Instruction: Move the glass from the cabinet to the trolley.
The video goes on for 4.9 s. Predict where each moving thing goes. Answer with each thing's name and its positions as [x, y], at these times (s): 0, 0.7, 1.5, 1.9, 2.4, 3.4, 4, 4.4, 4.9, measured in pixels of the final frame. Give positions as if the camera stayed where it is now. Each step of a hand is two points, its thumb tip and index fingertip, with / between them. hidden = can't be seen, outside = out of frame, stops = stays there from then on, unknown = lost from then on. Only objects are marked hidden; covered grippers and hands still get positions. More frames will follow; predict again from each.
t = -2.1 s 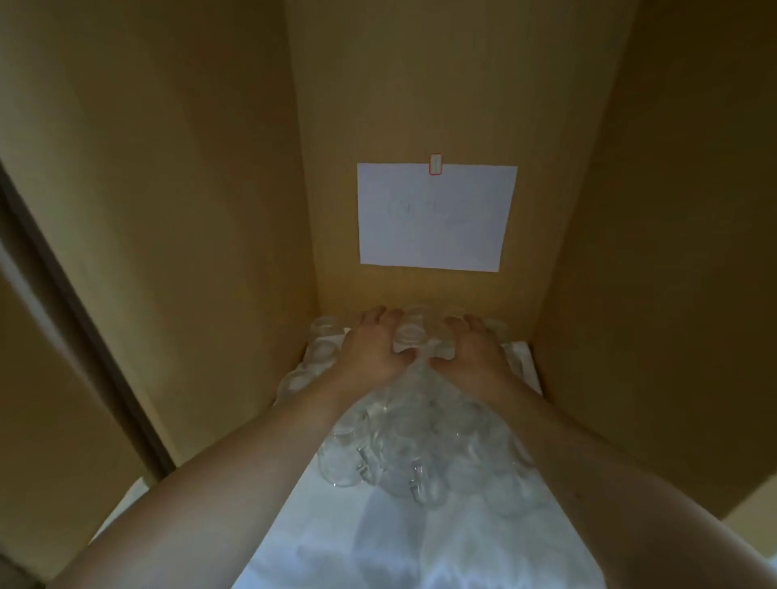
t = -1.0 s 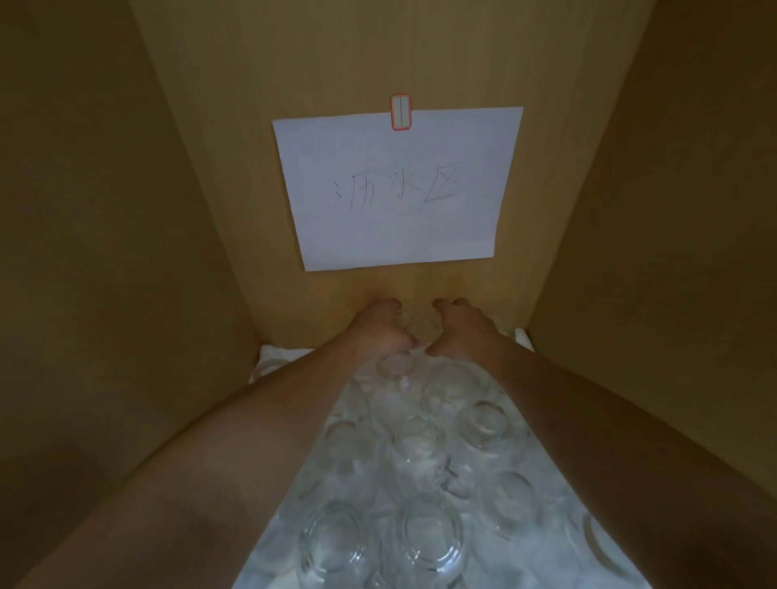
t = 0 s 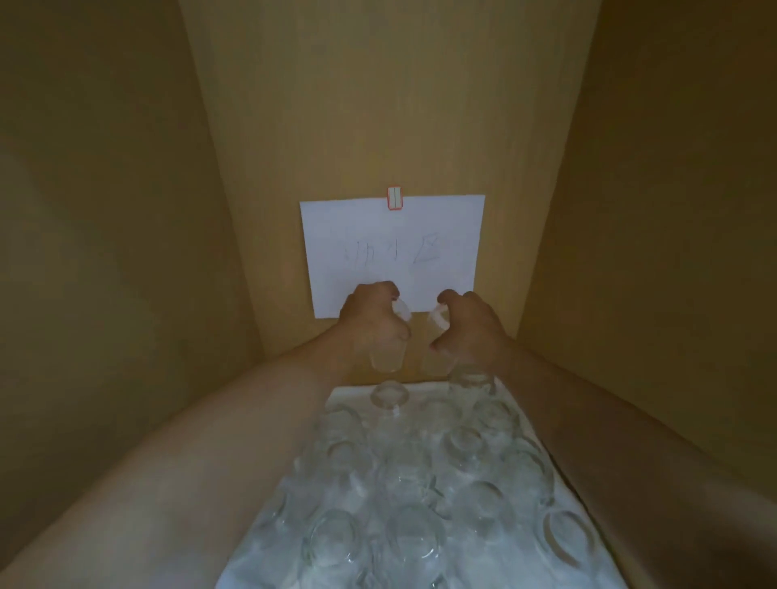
tall clear glass tumbler: [390, 339] [378, 243] [390, 241] [346, 336] [493, 525] hidden hidden hidden hidden
tall clear glass tumbler: [439, 340] [479, 254] [544, 274] [559, 367] outside hidden hidden hidden hidden
left hand: [409, 338]/[399, 297] [412, 264]/[349, 205] [433, 286]/[336, 245] [429, 422]/[314, 312] outside/[465, 426] unknown
right hand: [429, 349]/[440, 305] [458, 295]/[507, 235] [505, 316]/[610, 259] [469, 431]/[608, 368] outside unknown

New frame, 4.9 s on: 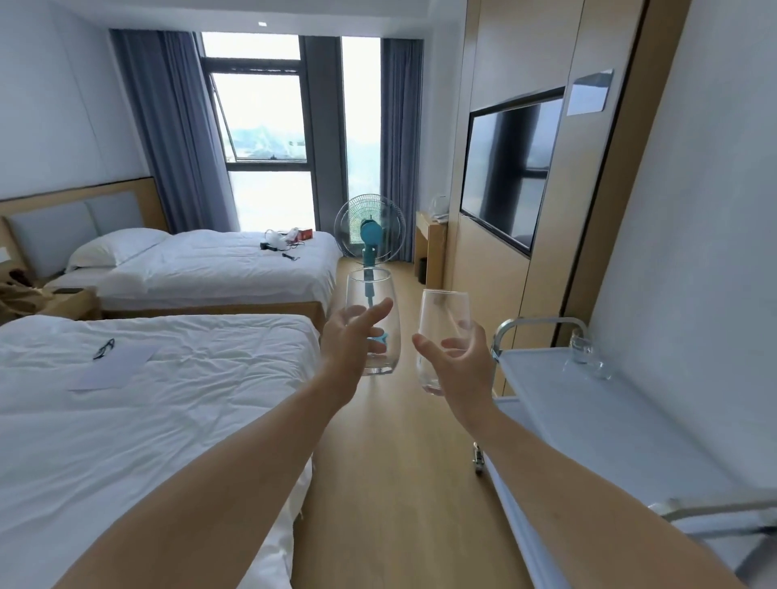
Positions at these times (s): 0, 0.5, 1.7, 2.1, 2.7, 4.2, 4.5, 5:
tall clear glass tumbler: [373, 321] [388, 291] [437, 259] [455, 262] [475, 299] [475, 383] [468, 396] [478, 402]
tall clear glass tumbler: [443, 341] [438, 307] [468, 271] [481, 280] [491, 320] [491, 410] [485, 419] [493, 422]
left hand: [390, 298]/[372, 308] [402, 273]/[388, 286] [447, 248]/[440, 259] [462, 252]/[459, 265] [483, 292]/[477, 302] [485, 381]/[476, 388] [477, 393]/[470, 400] [484, 399]/[483, 405]
right hand: [418, 332]/[461, 319] [419, 298]/[451, 293] [455, 262]/[479, 266] [469, 270]/[495, 277] [482, 310]/[504, 321] [484, 397]/[498, 415] [478, 407]/[497, 424] [488, 409]/[506, 428]

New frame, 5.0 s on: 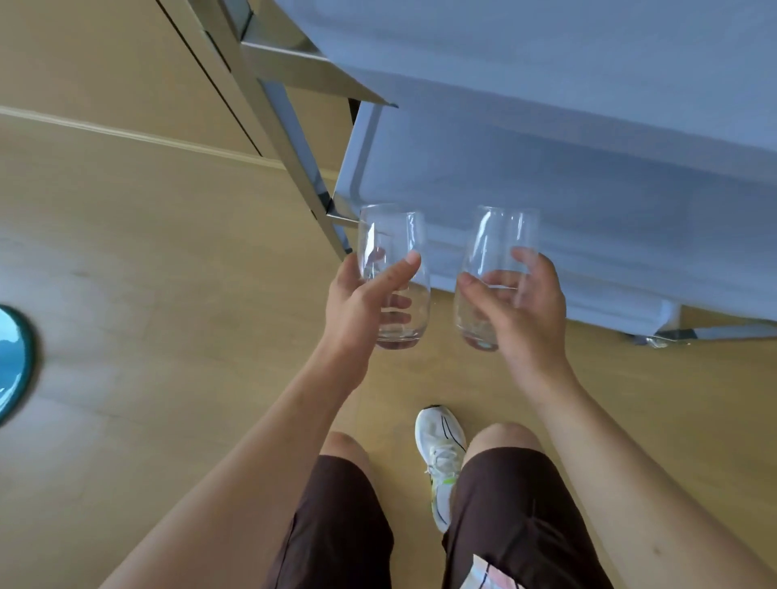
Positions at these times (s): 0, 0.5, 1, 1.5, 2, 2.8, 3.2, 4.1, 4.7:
tall clear glass tumbler: [393, 276] [388, 193] [400, 144] [401, 120] [401, 120] [398, 122] [398, 119] [407, 118] [490, 43]
tall clear glass tumbler: [495, 278] [488, 199] [479, 150] [477, 91] [399, 15] outside outside [397, 54] [397, 54]
left hand: [417, 261]/[395, 259] [407, 181]/[391, 171] [423, 135]/[402, 106] [434, 134]/[388, 78] [437, 138]/[390, 76] [437, 140]/[389, 79] [436, 141]/[391, 78] [443, 146]/[396, 84] [453, 161]/[434, 112]
right hand: [463, 273]/[506, 246] [458, 194]/[503, 165] [454, 146]/[499, 114] [464, 98]/[488, 71] [376, 45]/outside [418, 42]/outside [405, 48]/outside [441, 98]/[422, 51] [482, 30]/outside

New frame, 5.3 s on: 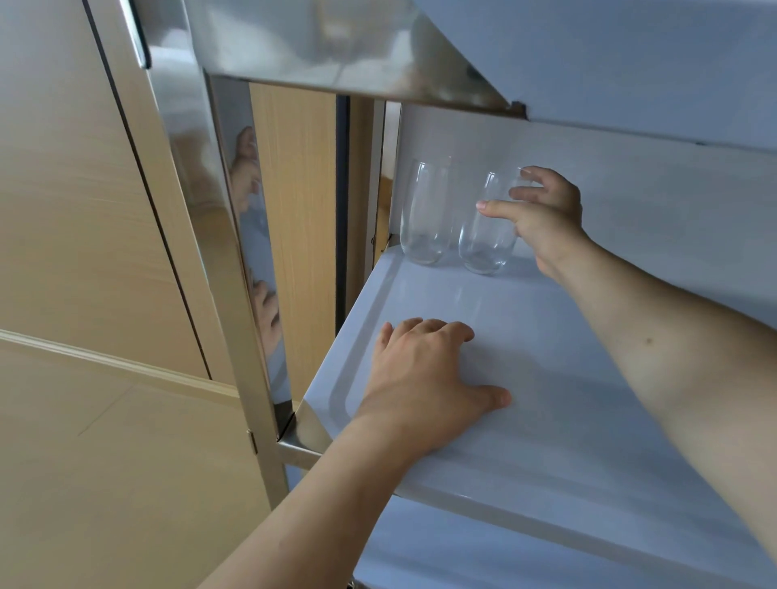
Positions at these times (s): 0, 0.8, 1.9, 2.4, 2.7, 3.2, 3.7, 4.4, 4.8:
right hand: [475, 201]/[517, 171] [496, 260]/[539, 228] unknown

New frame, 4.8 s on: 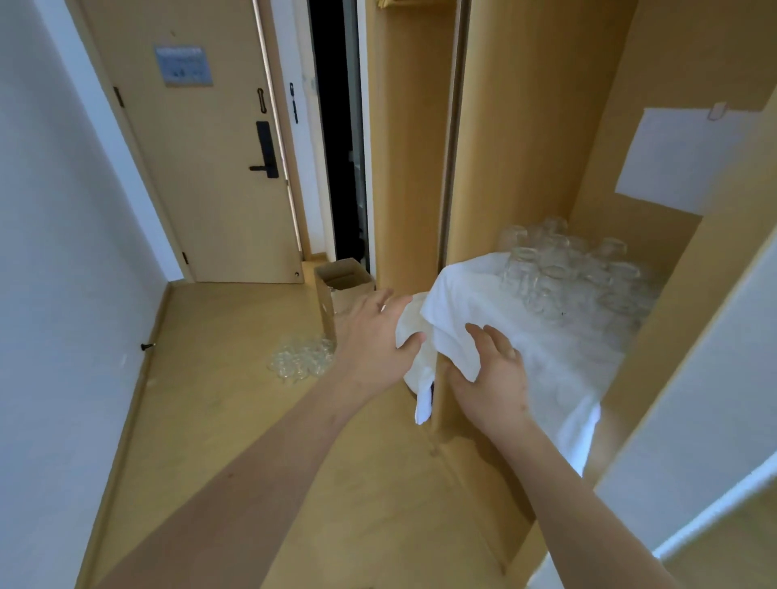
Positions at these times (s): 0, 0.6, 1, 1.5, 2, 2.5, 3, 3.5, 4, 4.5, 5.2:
tall clear glass tumbler: [554, 231] [554, 231] [554, 231] [554, 231] [554, 231] [554, 231] [554, 231] [557, 228] [560, 225] [563, 222] [589, 157]
textured glass mug with handle: hidden [699, 285] [699, 285] [699, 285] [695, 285] [690, 286] [686, 286] [666, 255] [629, 207] [616, 205] [642, 178]
left hand: [421, 332]/[408, 297] [471, 268]/[465, 246] [494, 235]/[498, 219] [536, 226]/[545, 210] [628, 223]/[642, 205] [648, 248]/[662, 236] [627, 261]/[618, 261] [615, 233]/[622, 230] [557, 228]/[563, 226] [553, 234]/[566, 229] [582, 143]/[569, 140]
right hand: [446, 361]/[466, 331] [480, 281]/[502, 259] [499, 250]/[525, 233] [538, 239]/[570, 227] [636, 232]/[672, 220] [664, 273]/[704, 268] [658, 291]/[702, 279] [645, 262]/[685, 244] [613, 219]/[646, 192] [603, 217]/[632, 191] [646, 155]/[677, 177]

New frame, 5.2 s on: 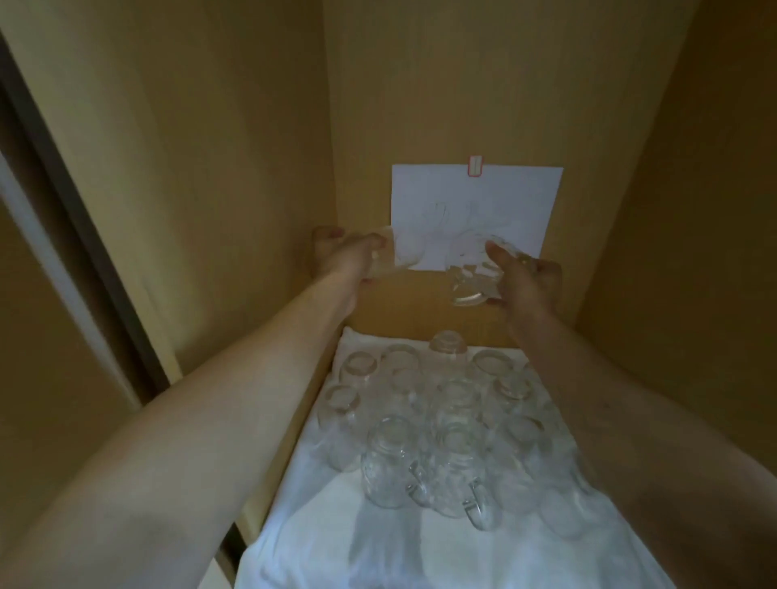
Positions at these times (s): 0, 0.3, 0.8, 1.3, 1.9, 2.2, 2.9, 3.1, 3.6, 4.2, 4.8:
tall clear glass tumbler: [388, 249] [394, 244] [478, 282] outside hidden hidden hidden hidden hidden hidden hidden
textured glass mug with handle: [482, 270] [507, 274] [643, 377] hidden hidden hidden hidden hidden hidden hidden hidden
left hand: [385, 237]/[349, 231] [401, 232]/[393, 229] [493, 292]/[489, 277] unknown
right hand: [485, 243]/[514, 258] [540, 254]/[511, 258] [668, 388]/[627, 356] unknown

